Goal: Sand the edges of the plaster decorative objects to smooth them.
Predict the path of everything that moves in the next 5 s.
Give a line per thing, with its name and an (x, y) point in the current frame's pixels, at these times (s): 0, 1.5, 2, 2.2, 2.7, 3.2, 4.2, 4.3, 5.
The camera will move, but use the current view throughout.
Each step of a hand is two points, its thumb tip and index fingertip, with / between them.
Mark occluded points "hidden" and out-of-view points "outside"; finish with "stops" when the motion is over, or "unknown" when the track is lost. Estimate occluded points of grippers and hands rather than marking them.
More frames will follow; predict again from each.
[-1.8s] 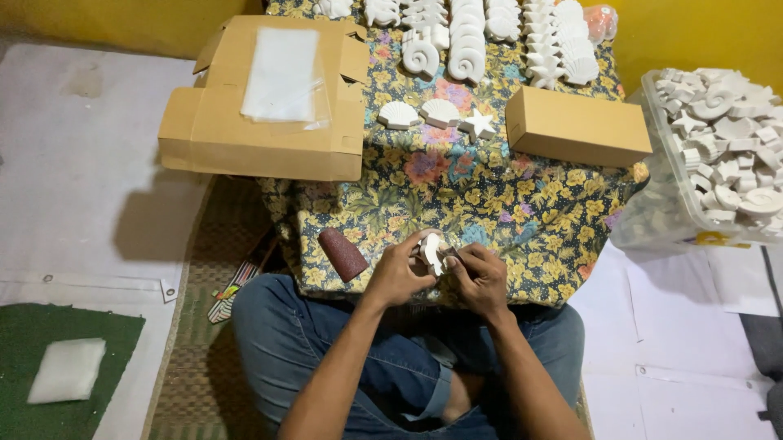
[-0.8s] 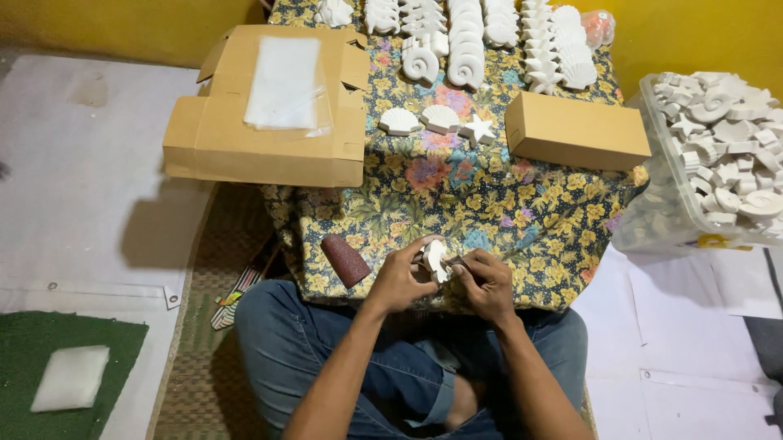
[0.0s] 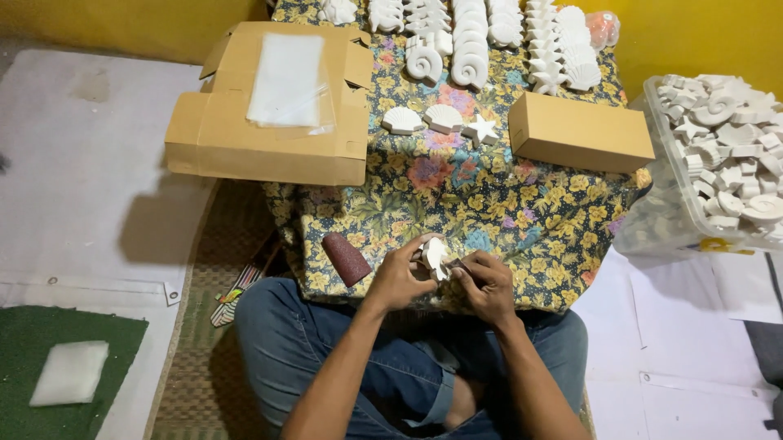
white plaster turtle-shaped ornament: (434, 257) (431, 252) (431, 252) (431, 252) (432, 252) (431, 250) (428, 249) stops
left hand: (435, 284)/(437, 233) (432, 281)/(436, 233) (433, 282)/(437, 233) (432, 281)/(435, 231) (434, 281)/(435, 232) (434, 279)/(434, 229) (434, 274)/(432, 229) (431, 275)/(430, 228) (432, 268)/(421, 222)

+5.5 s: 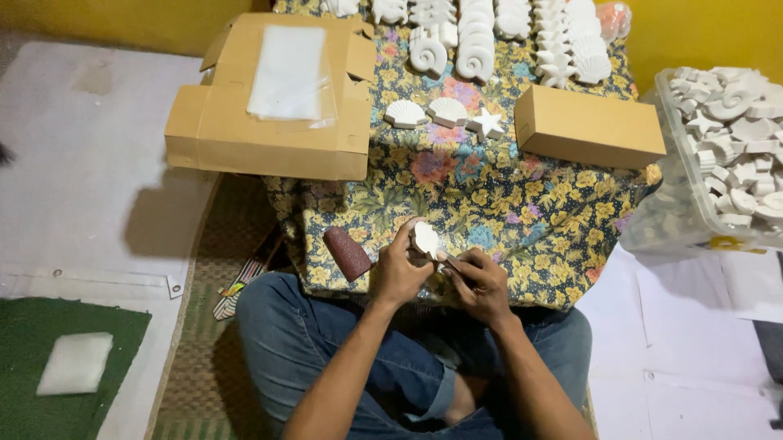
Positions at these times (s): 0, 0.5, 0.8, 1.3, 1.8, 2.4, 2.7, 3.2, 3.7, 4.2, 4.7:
white plaster turtle-shaped ornament: (425, 240) (423, 240) (423, 241) (429, 245) (425, 243) (425, 244) (407, 242) (403, 238) (410, 236) stops
dusty curled piece of maroon sandpaper: (449, 263) (472, 258) (472, 266) (468, 273) (470, 269) (472, 270) (461, 274) (412, 303) (425, 292) (439, 290) (445, 286)
left hand: (432, 265)/(420, 218) (435, 266)/(418, 218) (436, 266)/(417, 220) (434, 277)/(426, 220) (427, 262)/(417, 216) (423, 258)/(423, 219) (431, 266)/(408, 218) (425, 258)/(400, 218) (432, 253)/(412, 217) (433, 260)/(415, 221) (432, 258)/(415, 224)
right hand: (447, 266)/(445, 266) (467, 258)/(462, 261) (451, 271)/(468, 235) (456, 285)/(444, 251) (456, 279)/(450, 250) (453, 276)/(450, 261) (443, 277)/(442, 252) (419, 315)/(426, 247) (434, 307)/(426, 245) (438, 305)/(429, 245) (441, 299)/(428, 250)

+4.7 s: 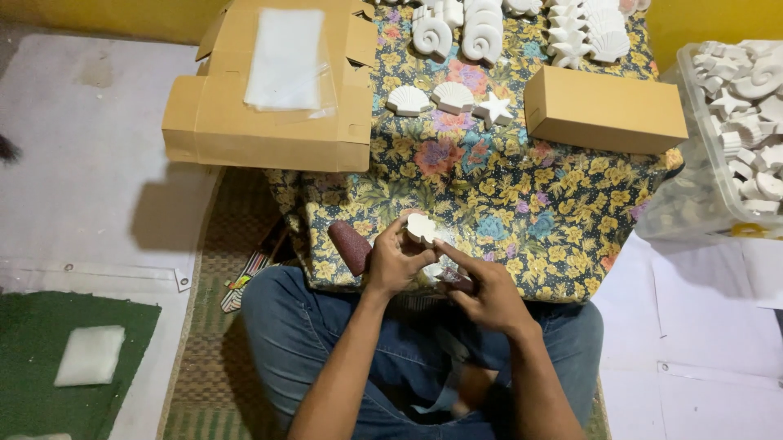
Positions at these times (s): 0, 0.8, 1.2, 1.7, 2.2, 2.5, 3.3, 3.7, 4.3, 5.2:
white plaster turtle-shaped ornament: (421, 229) (428, 234) (429, 233) (429, 234) (433, 238) (437, 240) (444, 253) stops
dusty curled piece of maroon sandpaper: (453, 279) (449, 287) (456, 284) (455, 290) (480, 269) (481, 261) (474, 256) stops
left hand: (439, 250)/(421, 215) (443, 263)/(433, 213) (442, 260)/(432, 212) (443, 258)/(433, 215) (446, 263)/(435, 205) (446, 266)/(440, 212) (449, 282)/(447, 232) stops
right hand: (448, 291)/(435, 242) (457, 300)/(438, 239) (458, 299)/(446, 241) (453, 308)/(433, 252) (467, 281)/(469, 226) (465, 264)/(474, 233) (462, 261)/(461, 257) (466, 254)/(463, 252) stops

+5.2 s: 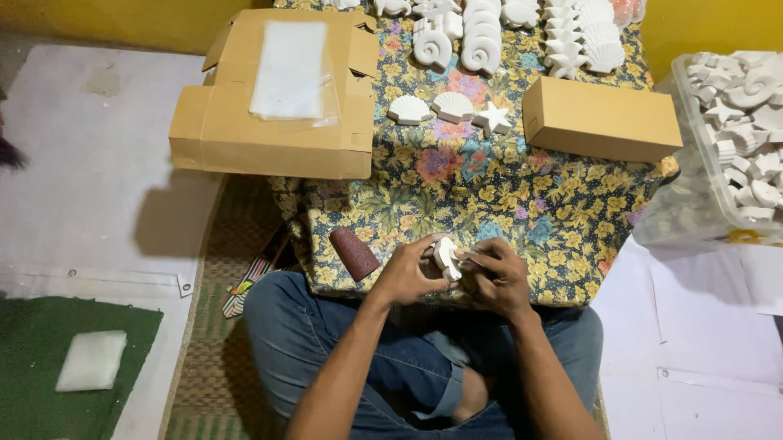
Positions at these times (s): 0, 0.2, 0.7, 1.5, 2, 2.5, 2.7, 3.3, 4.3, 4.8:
white plaster turtle-shaped ornament: (445, 258) (445, 256) (445, 255) (446, 255) (446, 254) (441, 253) (442, 254) (438, 247) (436, 247) (423, 249)
dusty curled piece of maroon sandpaper: (472, 258) (472, 262) (472, 257) (471, 250) (473, 248) (497, 246) (496, 262) (469, 283) (464, 280) (482, 271)
left hand: (447, 286)/(448, 237) (447, 286)/(447, 238) (447, 286)/(446, 236) (449, 288)/(449, 235) (449, 288)/(448, 234) (448, 283)/(448, 228) (451, 283)/(451, 228) (439, 270)/(441, 223) (444, 278)/(439, 225) (428, 283)/(441, 230)
right hand: (466, 259)/(463, 261) (465, 264)/(464, 263) (465, 259)/(462, 259) (463, 256)/(464, 252) (468, 253)/(464, 247) (492, 253)/(493, 231) (472, 262)/(482, 225) (443, 289)/(450, 243) (449, 294)/(448, 240) (456, 284)/(463, 242)

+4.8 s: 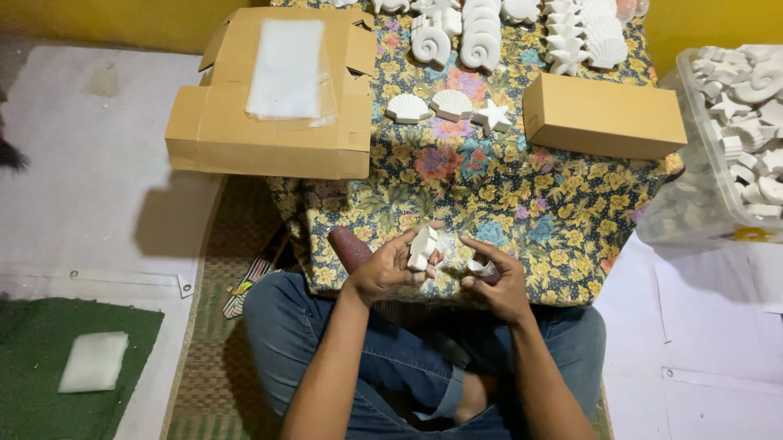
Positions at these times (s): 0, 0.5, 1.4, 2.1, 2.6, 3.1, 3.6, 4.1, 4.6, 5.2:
white plaster turtle-shaped ornament: (422, 247) (415, 245) (415, 244) (418, 244) (416, 248) (433, 252) (440, 250) (436, 253) (436, 248) (434, 246)
dusty curled piece of maroon sandpaper: (482, 269) (481, 271) (472, 277) (474, 275) (476, 275) (490, 253) (479, 252) (471, 255) stops
left hand: (427, 282)/(441, 228) (425, 268)/(437, 226) (416, 249)/(430, 232) (424, 246)/(437, 235) (417, 232)/(437, 233) (444, 272)/(440, 238) (452, 269)/(451, 238) (452, 272)/(454, 236) (450, 266)/(449, 233) (448, 260)/(444, 228)
right hand: (456, 283)/(462, 240) (455, 284)/(462, 242) (448, 284)/(453, 249) (450, 283)/(455, 247) (453, 283)/(460, 245) (486, 252)/(488, 239) (470, 256)/(468, 262) (465, 262)/(463, 257) (469, 257)/(464, 252) (462, 255)/(459, 253)

